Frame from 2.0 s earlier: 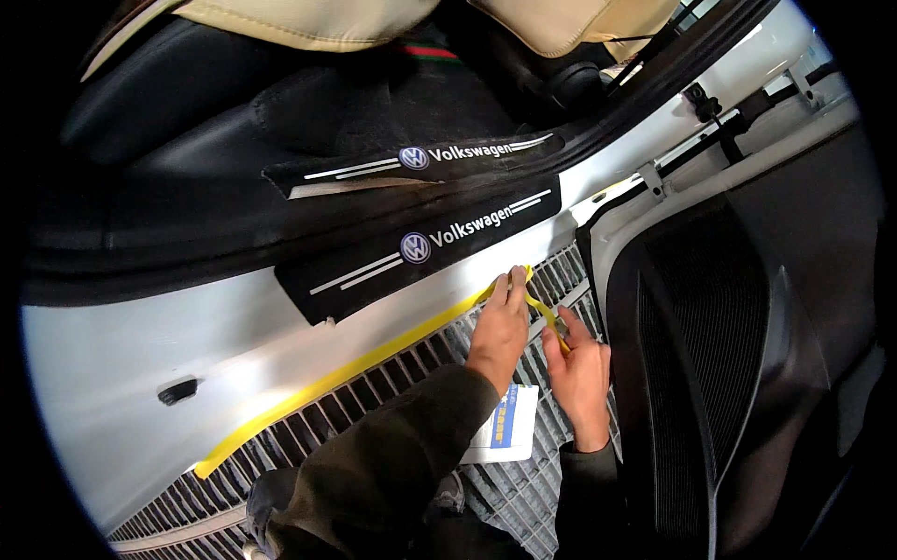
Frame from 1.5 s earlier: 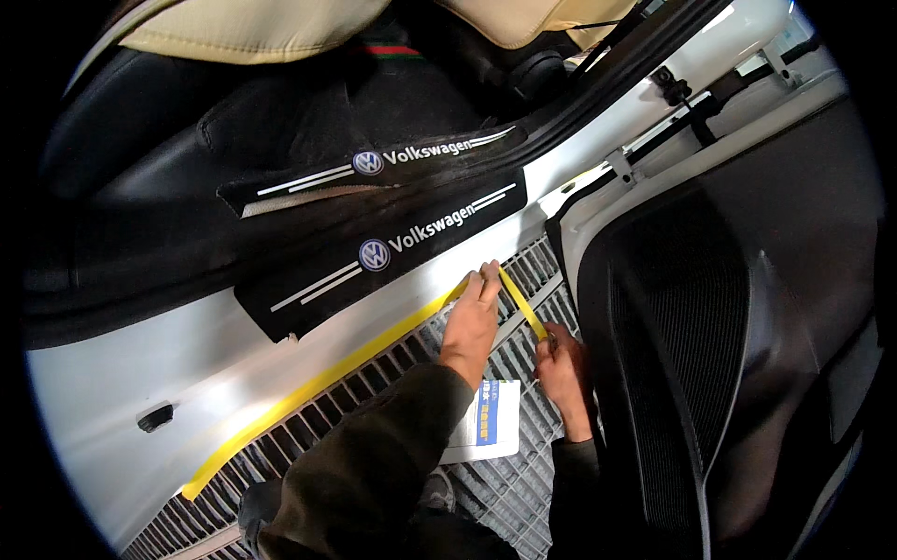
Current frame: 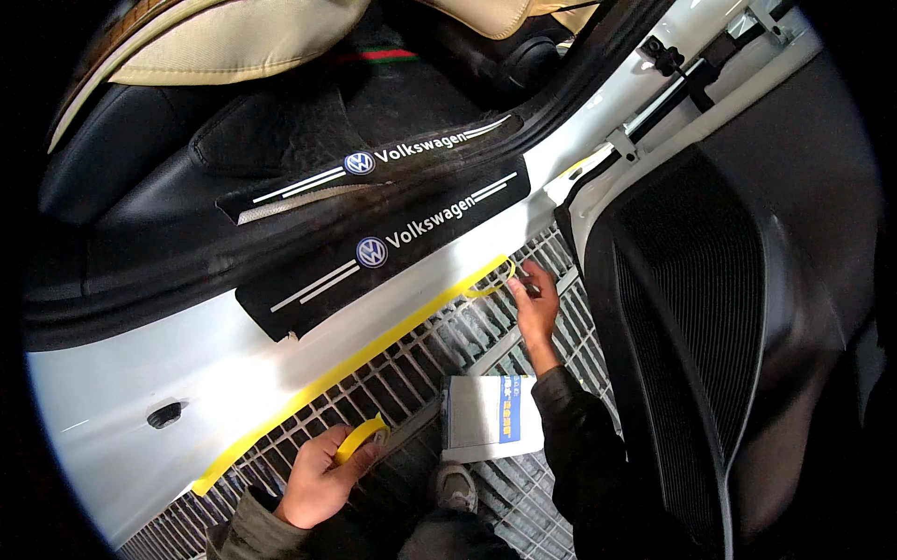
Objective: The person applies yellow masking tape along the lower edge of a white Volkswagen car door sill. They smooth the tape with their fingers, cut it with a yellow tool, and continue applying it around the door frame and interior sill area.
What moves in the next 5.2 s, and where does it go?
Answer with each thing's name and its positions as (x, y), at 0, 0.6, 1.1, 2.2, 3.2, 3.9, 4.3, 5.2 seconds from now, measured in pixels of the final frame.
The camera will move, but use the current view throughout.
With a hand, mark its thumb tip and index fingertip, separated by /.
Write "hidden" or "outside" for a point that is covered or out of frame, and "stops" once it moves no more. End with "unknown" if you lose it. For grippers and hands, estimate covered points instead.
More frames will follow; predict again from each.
roll of yellow masking tape: (362, 442) (366, 444) (363, 442) (360, 439) (361, 439) (370, 446) (394, 444) (381, 440)
long strip of yellow masking tape: (353, 361) (373, 353) stops
left hand: (376, 450)/(370, 453) (381, 457)/(371, 457) (381, 453)/(371, 460) (376, 449)/(367, 455) (378, 449)/(372, 451) (383, 459)/(371, 458) (394, 443)/(393, 432) (371, 436)/(370, 432)
right hand: (512, 281)/(524, 265) (543, 239)/(540, 237) (537, 236)/(535, 234) (550, 230)/(546, 234) (533, 233)/(527, 243) (484, 269)/(485, 279) (442, 396)/(406, 415) (446, 413)/(435, 403)

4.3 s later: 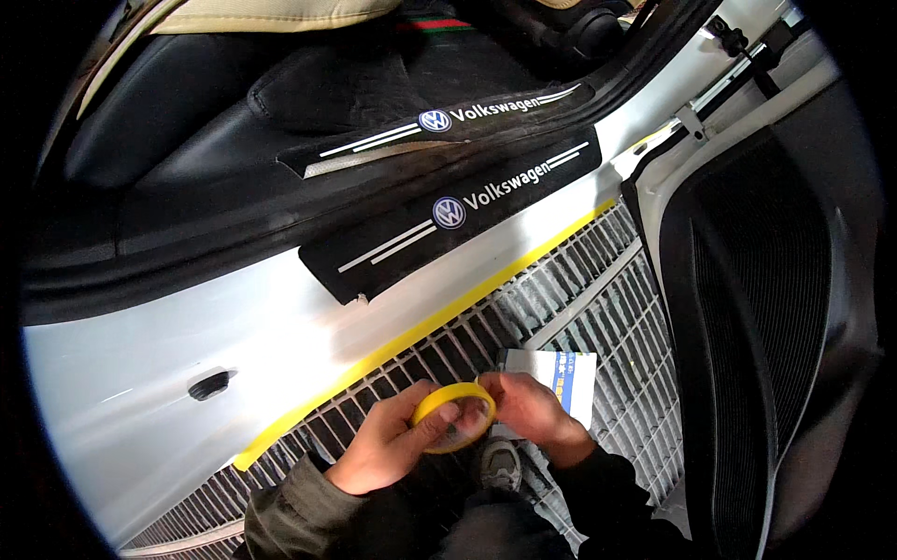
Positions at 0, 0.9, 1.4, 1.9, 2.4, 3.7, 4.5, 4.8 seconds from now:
roll of yellow masking tape: (453, 417) (444, 412) (513, 436) (519, 436) (492, 452) (488, 449) (485, 445) (482, 442)
short piece of yellow masking tape: hidden (476, 396) (524, 306) (530, 299) (614, 204) stops
left hand: (456, 416)/(453, 404) (434, 408)/(433, 404) (500, 375)/(494, 336) (524, 378)/(501, 331) (506, 401)/(490, 376) (499, 404)/(493, 389) (495, 402)/(490, 388) (492, 399)/(489, 388)
right hand: (504, 368)/(466, 387) (507, 387)/(497, 376) (530, 354)/(519, 333) (532, 302)/(529, 301) (617, 207)/(612, 206) (614, 205)/(609, 204) (614, 198)/(608, 204) (622, 195)/(612, 200)

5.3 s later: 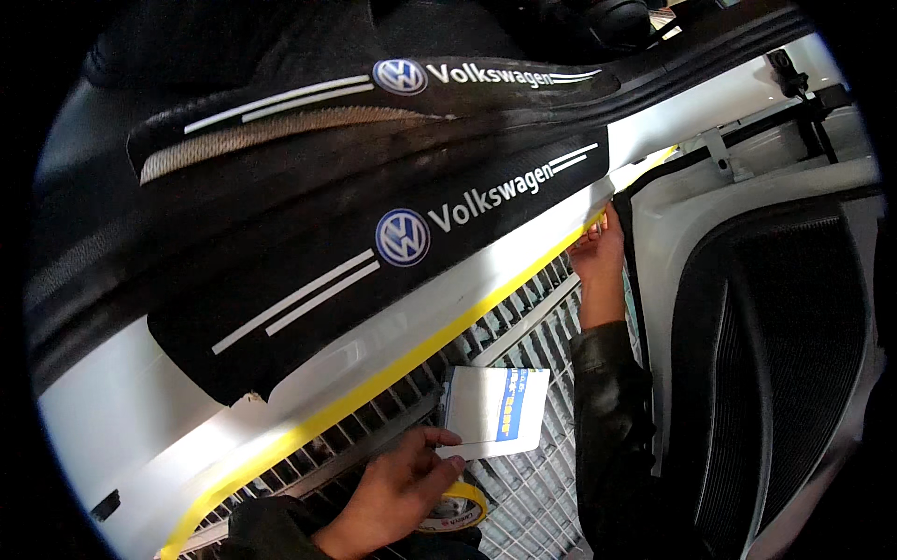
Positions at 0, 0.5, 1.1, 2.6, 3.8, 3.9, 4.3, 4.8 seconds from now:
roll of yellow masking tape: (451, 507) (449, 502) (447, 505) (456, 507) outside outside outside outside
left hand: (457, 466)/(453, 444) (458, 461)/(455, 447) (453, 460)/(455, 452) (461, 461)/(462, 455) (392, 524)/(401, 513) (362, 539)/(376, 528) outside/(323, 547) (312, 526)/(323, 516)
right hand: (609, 202)/(593, 203) (592, 214)/(580, 216) (600, 208)/(592, 212) (595, 208)/(586, 229) (515, 267)/(499, 312) (471, 297)/(458, 336) (446, 324)/(441, 375) (382, 556)/(348, 543)

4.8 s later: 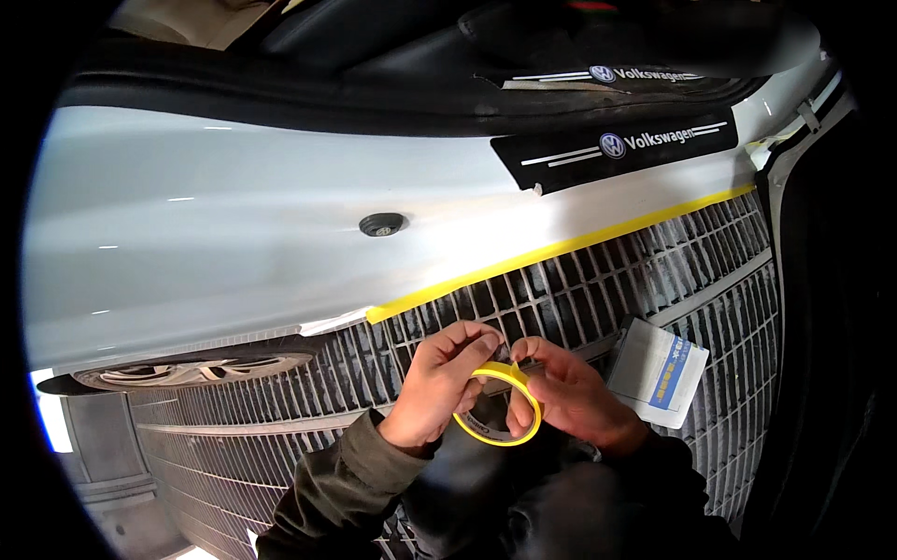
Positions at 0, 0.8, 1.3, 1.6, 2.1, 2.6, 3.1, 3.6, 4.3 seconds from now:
roll of yellow masking tape: (496, 403) (539, 251) (539, 223) (534, 219) (540, 217) (592, 240) (595, 221) (651, 203) (682, 275)
left hand: (489, 342)/(498, 344) (387, 324)/(391, 307) (393, 310)/(385, 297) (384, 309)/(377, 300) (452, 363)/(452, 316) (436, 373)/(443, 337) (468, 366)/(485, 327) (515, 351)/(533, 296) (561, 351)/(584, 285)
right hand: (532, 377)/(508, 368) (482, 309)/(472, 289) (468, 285)/(476, 273) (468, 274)/(478, 270) (471, 269)/(481, 263) (509, 288)/(513, 270) (512, 270)/(527, 259) (576, 250)/(584, 237) (610, 261)/(619, 245)

